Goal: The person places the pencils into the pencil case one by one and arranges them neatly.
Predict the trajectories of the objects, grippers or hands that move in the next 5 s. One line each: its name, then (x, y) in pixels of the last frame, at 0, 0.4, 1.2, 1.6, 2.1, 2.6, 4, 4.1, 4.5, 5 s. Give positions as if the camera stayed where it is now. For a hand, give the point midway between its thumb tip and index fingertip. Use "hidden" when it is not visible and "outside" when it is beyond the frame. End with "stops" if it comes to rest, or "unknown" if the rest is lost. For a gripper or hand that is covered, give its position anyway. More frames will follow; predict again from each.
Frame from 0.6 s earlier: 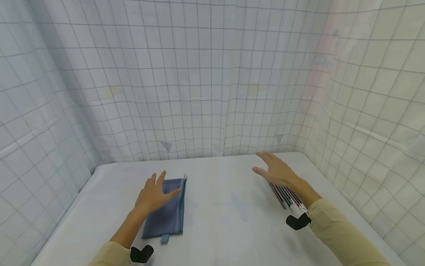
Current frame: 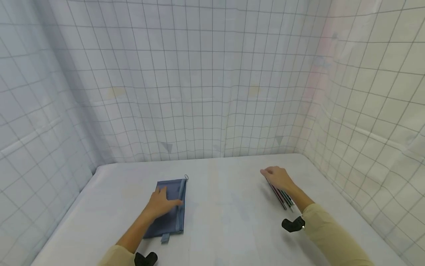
dark pencil: hidden hidden (266, 189) (252, 183) (234, 186) (218, 190) (182, 204) (181, 204) hidden hidden
right hand: (256, 171) (262, 182) (254, 179) (242, 174) (224, 177) (208, 180) (176, 191) (176, 191) (174, 190) (179, 186)

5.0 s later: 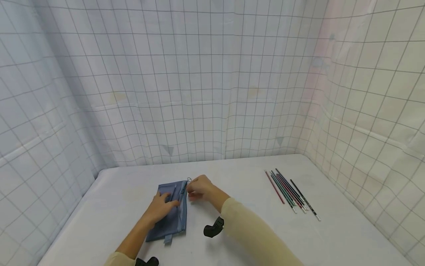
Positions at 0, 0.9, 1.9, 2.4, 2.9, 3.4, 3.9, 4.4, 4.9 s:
red pencil: (275, 188) (275, 188) (275, 188) (275, 188) (275, 188) (275, 188) (274, 186) (274, 181) (264, 178)
right hand: (180, 188) (194, 181) (222, 176) (239, 174) (255, 173) (265, 181) (266, 183) (264, 177) (256, 173)

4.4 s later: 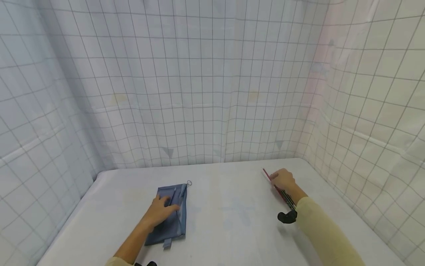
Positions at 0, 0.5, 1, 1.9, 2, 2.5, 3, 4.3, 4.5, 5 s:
red pencil: (274, 185) (264, 181) (252, 183) (224, 191) (220, 193) (204, 201) (194, 208) (170, 210) stops
right hand: (264, 180) (255, 176) (244, 177) (215, 185) (211, 187) (195, 196) (184, 203) (172, 198) (175, 196) (179, 194)

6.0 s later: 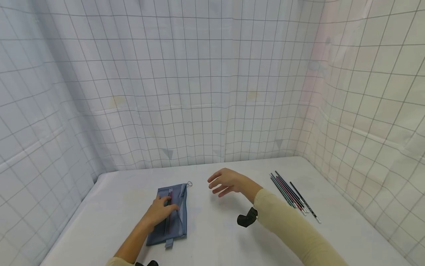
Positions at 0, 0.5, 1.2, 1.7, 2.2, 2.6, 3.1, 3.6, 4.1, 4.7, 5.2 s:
black pencil with white eraser: hidden hidden hidden hidden hidden hidden hidden hidden (282, 192) (280, 189) (273, 188)
right hand: (203, 184) (215, 179) (231, 176) (243, 175) (255, 175) (263, 176) (269, 183) (270, 186) (269, 186) (268, 180) (263, 178)

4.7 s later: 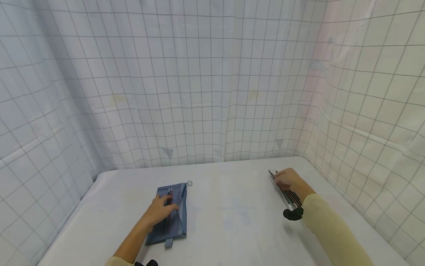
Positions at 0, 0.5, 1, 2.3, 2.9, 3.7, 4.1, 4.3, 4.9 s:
black pencil with white eraser: (280, 189) (273, 188) (260, 190) (238, 190) (223, 192) (200, 200) (193, 205) (189, 209) (182, 210)
right hand: (268, 180) (263, 178) (249, 178) (227, 180) (213, 182) (191, 188) (184, 193) (181, 196) (176, 196)

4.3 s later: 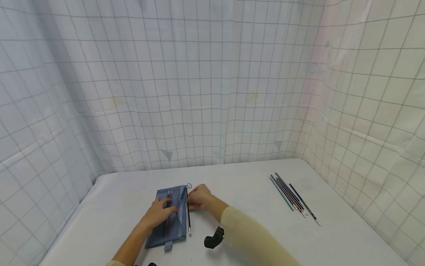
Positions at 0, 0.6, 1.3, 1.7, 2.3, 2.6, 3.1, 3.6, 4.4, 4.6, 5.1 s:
black pencil with white eraser: (189, 211) (182, 213) (172, 212) stops
right hand: (180, 199) (175, 198) (172, 198) (176, 195) (183, 191) (189, 188) (203, 187) (219, 185) (247, 182) (252, 181) (268, 182)

